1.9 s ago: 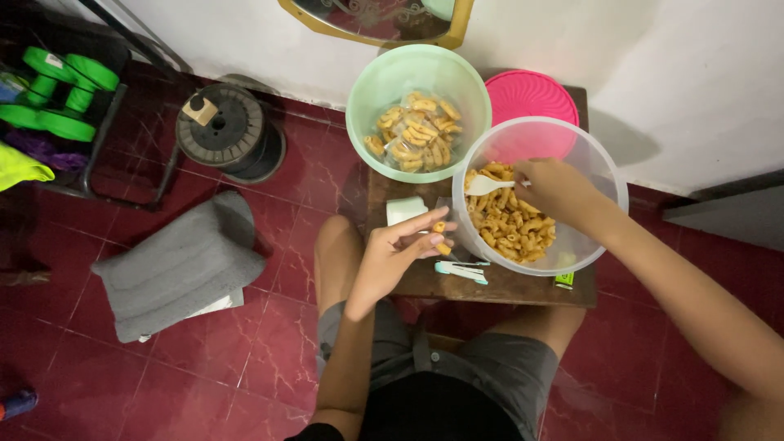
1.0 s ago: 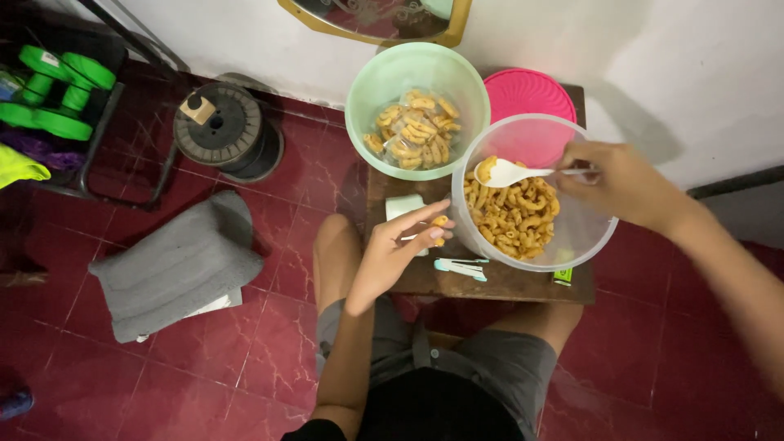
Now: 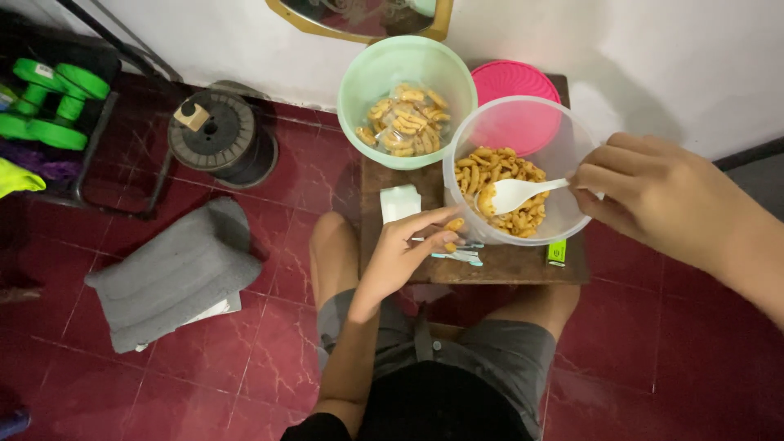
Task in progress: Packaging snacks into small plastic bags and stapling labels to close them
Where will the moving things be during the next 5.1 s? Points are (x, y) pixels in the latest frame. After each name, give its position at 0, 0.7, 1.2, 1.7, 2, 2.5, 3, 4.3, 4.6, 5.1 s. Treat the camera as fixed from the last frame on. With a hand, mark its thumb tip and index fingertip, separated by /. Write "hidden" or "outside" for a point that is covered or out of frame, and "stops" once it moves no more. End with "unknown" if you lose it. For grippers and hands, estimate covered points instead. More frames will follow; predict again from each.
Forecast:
white plastic spoon: (524, 190) (519, 194) (513, 209) (514, 221) (515, 212) (510, 215) (532, 149) (491, 166) (477, 177) (487, 171)
small clear snack bag: (457, 232) (464, 237) (465, 241) (468, 242) (468, 244) (468, 241) (430, 215) (412, 185) (416, 186) (414, 193)
left hand: (452, 235)/(460, 208) (457, 244)/(466, 215) (460, 247)/(468, 218) (464, 248)/(472, 219) (465, 248)/(475, 223) (464, 246)/(473, 222) (426, 214)/(429, 202) (413, 187)/(407, 163) (416, 188)/(412, 163) (415, 195)/(409, 169)
right hand: (576, 194)/(584, 193) (607, 195)/(584, 181) (594, 203)/(567, 193) (581, 207)/(559, 196) (588, 200)/(566, 191) (583, 196)/(558, 190) (586, 148)/(575, 138) (511, 163)/(515, 160) (495, 171)/(499, 169) (514, 163)/(506, 158)

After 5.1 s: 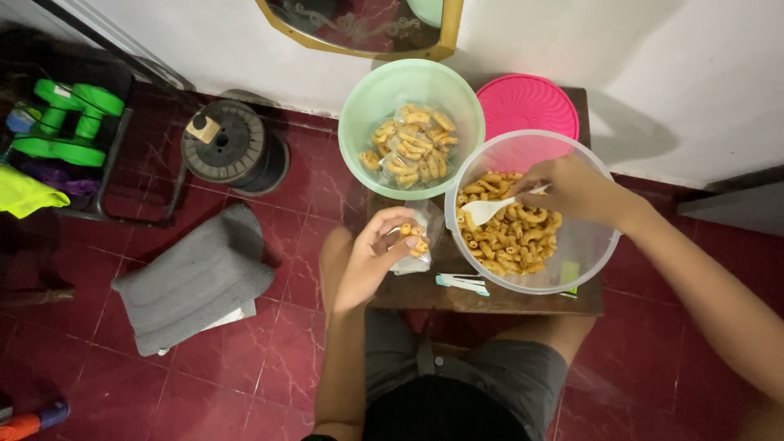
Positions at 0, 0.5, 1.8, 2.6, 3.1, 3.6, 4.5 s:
white plastic spoon: (494, 207) (495, 221) (492, 297) (499, 314) (491, 337) (492, 321) (479, 330)
small clear snack bag: (414, 238) (419, 245) (449, 291) (458, 301) stops
left hand: (415, 241)/(410, 211) (419, 250)/(414, 219) (446, 300)/(450, 271) (453, 308)/(452, 272) (455, 307)/(458, 275) stops
right hand: (522, 200)/(514, 193) (520, 213)/(514, 203) (560, 259)/(544, 244) (575, 271)/(553, 254) (573, 271)/(551, 264) (603, 241)/(558, 251) (561, 259)/(535, 261)

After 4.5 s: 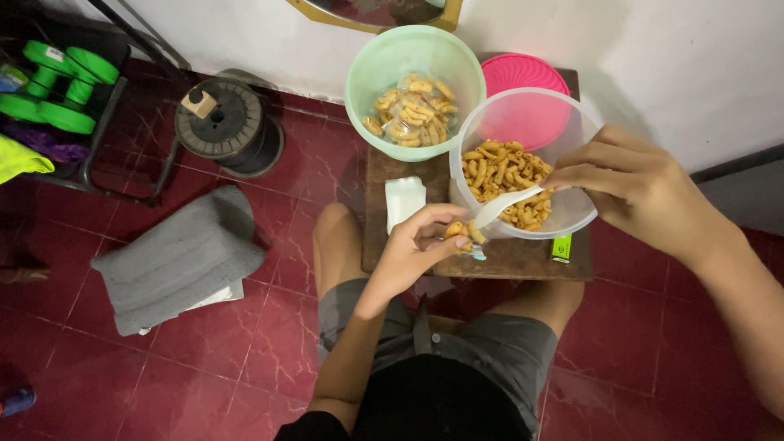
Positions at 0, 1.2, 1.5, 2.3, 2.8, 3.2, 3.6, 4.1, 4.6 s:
white plastic spoon: (507, 200) (506, 199) (485, 192) stops
small clear snack bag: (464, 233) (448, 220) (444, 221) (478, 222) (485, 241) (486, 238) (486, 248) (472, 239) (467, 235)
left hand: (464, 240)/(467, 215) (462, 228)/(455, 200) (462, 229)/(453, 200) (483, 212)/(484, 196) (481, 216)/(483, 200) (473, 217)/(476, 205) (476, 219)/(483, 214) (478, 222)/(473, 198) (464, 221)/(462, 208)
right hand: (569, 181)/(546, 181) (538, 205)/(539, 203) (526, 180)/(529, 169) (505, 210)/(505, 203) (510, 215)/(513, 206) (503, 226)/(514, 216) (500, 232)/(503, 229) (501, 233)/(491, 224) (503, 235)/(517, 213)

